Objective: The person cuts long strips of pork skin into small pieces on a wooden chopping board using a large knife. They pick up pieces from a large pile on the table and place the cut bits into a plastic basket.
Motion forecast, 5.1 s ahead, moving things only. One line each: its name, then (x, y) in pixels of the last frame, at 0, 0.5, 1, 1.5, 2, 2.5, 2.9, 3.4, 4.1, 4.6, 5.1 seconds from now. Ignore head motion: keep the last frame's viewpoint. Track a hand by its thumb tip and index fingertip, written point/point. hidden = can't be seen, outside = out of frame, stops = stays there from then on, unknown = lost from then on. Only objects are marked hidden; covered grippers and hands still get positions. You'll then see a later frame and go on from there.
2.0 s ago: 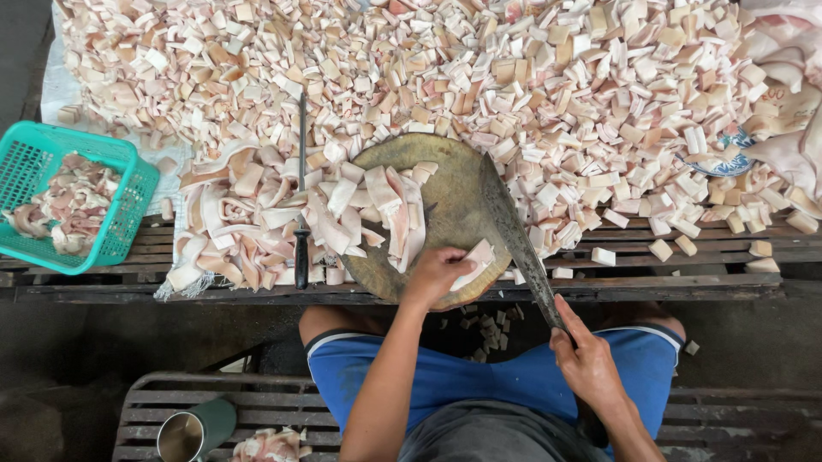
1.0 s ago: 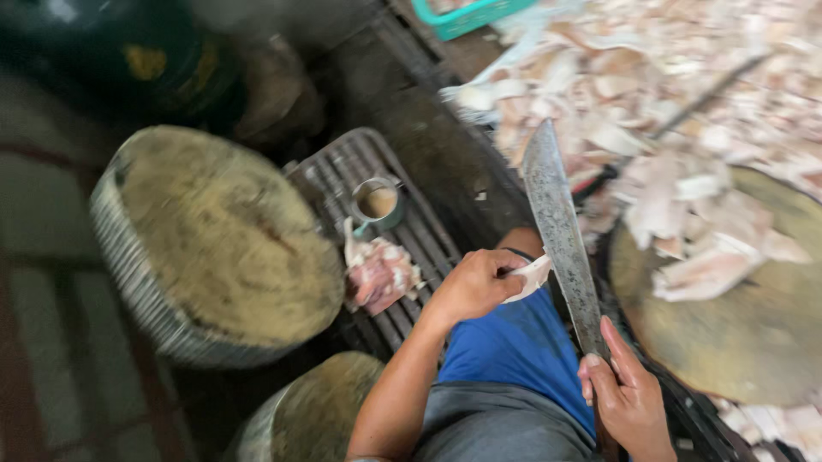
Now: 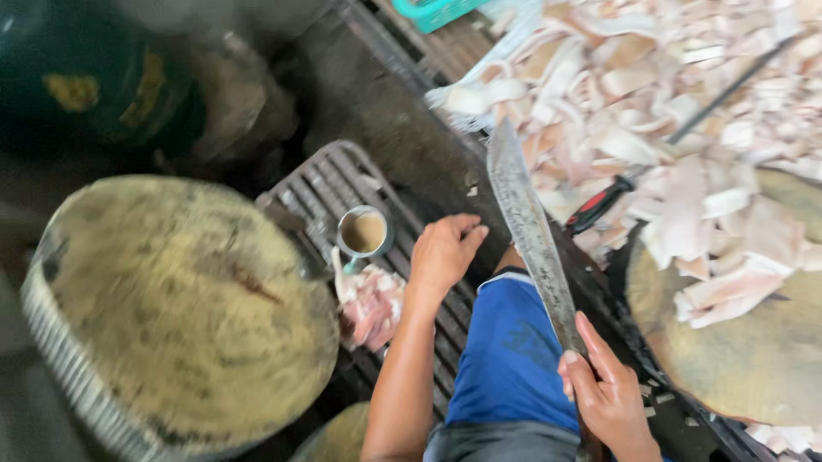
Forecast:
large knife: (542, 263) (820, 371) outside outside outside outside outside outside outside outside outside
pale pork skin strip: (683, 212) (718, 246) (760, 287) outside (738, 421) (751, 434) (742, 434) (737, 431) (756, 434) (750, 440) (749, 435)
left hand: (482, 229)/(476, 220) (721, 297)/(703, 248) (794, 302)/(809, 286) outside (728, 437)/(735, 430) (749, 450)/(757, 444) (736, 454)/(748, 446) (749, 448)/(761, 434) (710, 440)/(743, 409) (721, 442)/(741, 416) (719, 445)/(738, 424)
right hand: (572, 360)/(580, 317) outside/(813, 450) outside outside outside outside outside outside outside outside outside

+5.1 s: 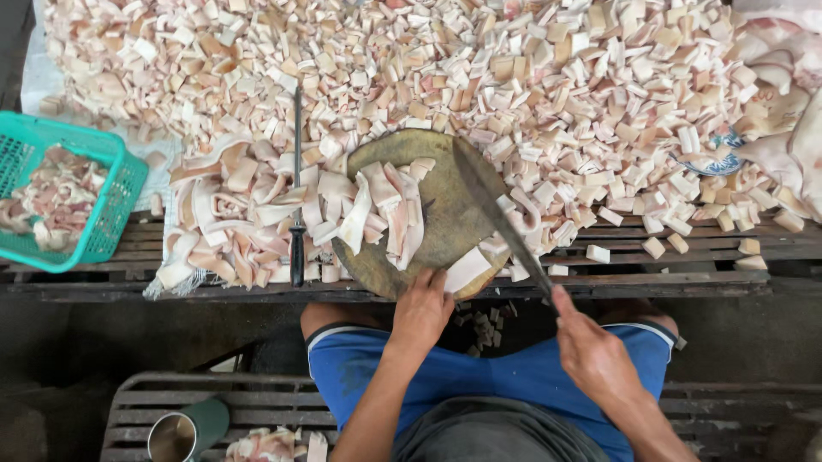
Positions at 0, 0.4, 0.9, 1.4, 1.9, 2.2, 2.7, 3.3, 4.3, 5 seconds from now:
large knife: (518, 248) (490, 270) (481, 272) (482, 275) (610, 245) (622, 259) (495, 326) (538, 243) (506, 265) (562, 221)
curved pork skin strip: (528, 212) (528, 212) (528, 212) (528, 212) (532, 212) (537, 196) (392, 193) (494, 257) (476, 272) (478, 264)
left hand: (448, 297)/(443, 275) (453, 295)/(445, 277) (458, 285)/(447, 269) (461, 291)/(450, 273) (532, 250)/(525, 229) (531, 219)/(527, 204) (389, 195)/(393, 183) (457, 283)/(468, 264) (458, 299)/(455, 282) (469, 288)/(463, 276)
right hand: (562, 333)/(562, 290) (544, 345)/(529, 299) (536, 347)/(520, 302) (536, 351)/(523, 306) (611, 319)/(631, 280) (618, 330)/(639, 295) (561, 392)/(546, 353) (571, 324)/(574, 282) (563, 340)/(547, 297) (583, 330)/(602, 298)

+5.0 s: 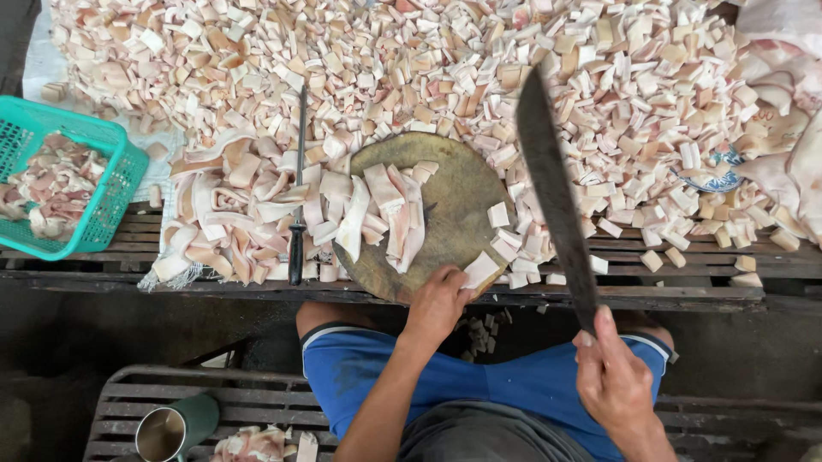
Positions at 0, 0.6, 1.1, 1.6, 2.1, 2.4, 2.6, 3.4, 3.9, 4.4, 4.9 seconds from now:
large knife: (565, 231) (566, 238) (518, 292) (557, 233) (562, 246) (530, 270) (531, 253) (501, 277) (503, 275) (507, 292) (494, 312)
flat white pork skin strip: (383, 189) (383, 189) (383, 189) (373, 182) (422, 195) (471, 274) (469, 275) (470, 276) (470, 275) (467, 276) hidden
left hand: (469, 294)/(463, 281) (480, 295)/(467, 282) (439, 278)/(433, 270) (401, 207)/(383, 184) (403, 212)/(406, 195) (459, 282)/(455, 267) (449, 286)/(445, 269) (450, 282)/(447, 274) (455, 277)/(449, 272) (454, 281)/(444, 273) (409, 248)/(392, 231)
right hand: (581, 340)/(601, 309) (581, 355)/(608, 326) (564, 378)/(568, 341) (588, 312)/(592, 276) (580, 331)/(592, 295) (558, 352)/(565, 310) (573, 349)/(581, 311) (546, 355)/(541, 316) (547, 357)/(545, 323) (545, 363)/(547, 331) (546, 389)/(541, 349)

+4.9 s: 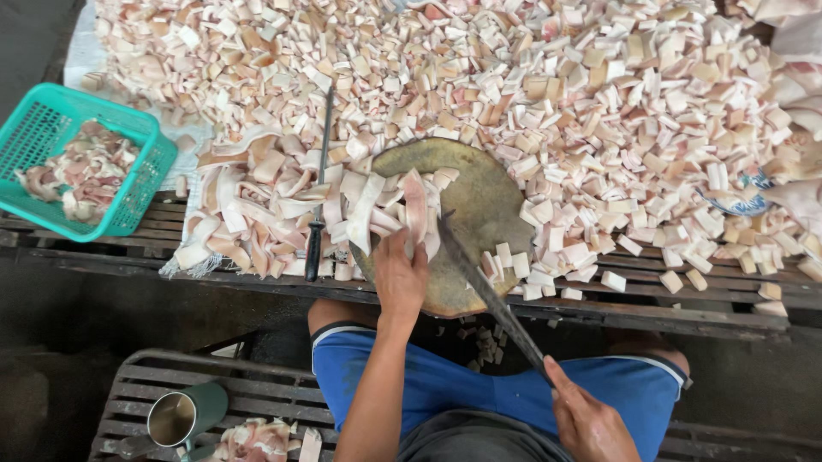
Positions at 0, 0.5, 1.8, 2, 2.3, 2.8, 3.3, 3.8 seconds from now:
large knife: (505, 317) (565, 255) (571, 260) (512, 283) (597, 238) (540, 265) (507, 282) (499, 286)
pink pork skin strip: (415, 208) (415, 207) (475, 282) (470, 287) (470, 285) (468, 287) (465, 294) (468, 296)
left hand: (423, 249)/(407, 232) (425, 239)/(403, 216) (457, 310)/(463, 287) (455, 308)/(464, 287) (457, 310)/(464, 289) (454, 302)/(459, 286) (443, 303)/(446, 292) (455, 297)/(451, 285)
right hand: (554, 397)/(551, 356) (593, 339)/(600, 300) (586, 357)/(612, 345) (555, 364)/(552, 324) (607, 366)/(636, 337) (577, 368)/(588, 326) (551, 369)/(553, 329) (545, 367)/(542, 329)

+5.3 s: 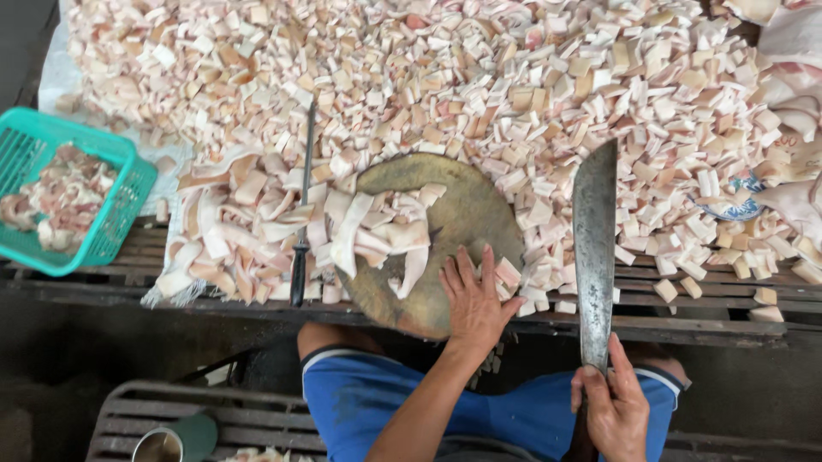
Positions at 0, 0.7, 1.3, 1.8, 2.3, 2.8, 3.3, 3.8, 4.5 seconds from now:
large knife: (595, 276) (582, 233) (514, 278) (544, 280) (530, 291) (572, 273) (526, 287) (526, 292) (534, 289)
long white pork skin strip: (406, 235) (406, 235) (404, 233) (468, 269) (459, 268) (502, 230) (436, 299) (455, 287) (461, 312)
left hand: (524, 300)/(485, 248) (473, 205)/(467, 179) (396, 239)/(394, 221) (459, 294)/(457, 245) (442, 261)/(432, 244) (519, 256)/(514, 234) (394, 351)/(397, 318) (462, 314)/(468, 280) (429, 331)/(429, 299)
right hand: (589, 372)/(613, 337) (575, 325)/(597, 288) (527, 354)/(539, 314) (556, 365)/(564, 323) (553, 373)/(558, 332) (584, 357)/(597, 318) (555, 368)/(564, 328) (559, 379)/(562, 333) (561, 375)/(568, 333)

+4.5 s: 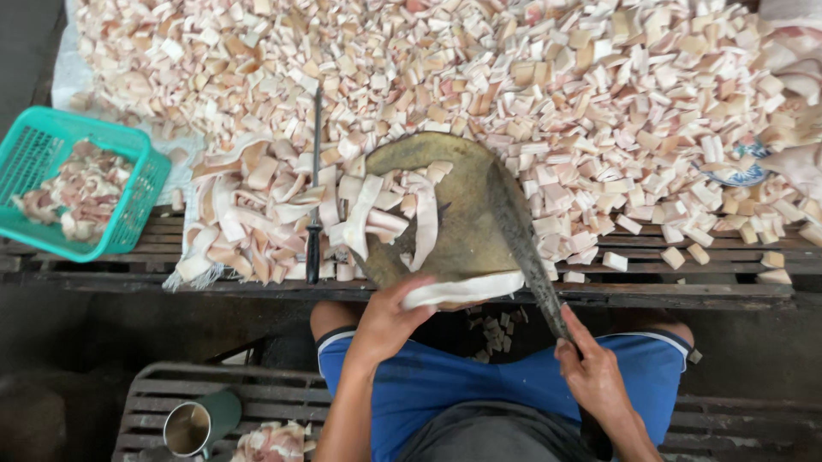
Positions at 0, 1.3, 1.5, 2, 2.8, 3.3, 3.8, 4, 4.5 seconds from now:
large knife: (533, 267) (576, 246) (490, 281) (528, 275) (570, 230) (567, 220) (551, 228) (484, 272) (489, 272)
long white pork skin strip: (462, 290) (444, 314) (447, 314) (450, 312) (483, 267) (458, 282) (451, 286) (448, 289) (458, 281)
left hand: (432, 310)/(431, 279) (426, 350)/(424, 318) (425, 349)/(422, 318) (428, 341)/(423, 312) (472, 294)/(471, 261) (432, 316)/(429, 291) (434, 314)/(430, 289) (433, 314)/(428, 289) (447, 304)/(444, 279)
right hand: (564, 347)/(569, 307) (600, 366)/(624, 344) (551, 370)/(538, 326) (566, 367)/(577, 338) (596, 340)/(611, 298) (588, 337)/(608, 315) (578, 346)/(596, 311) (539, 353)/(529, 311) (542, 349)/(530, 309)

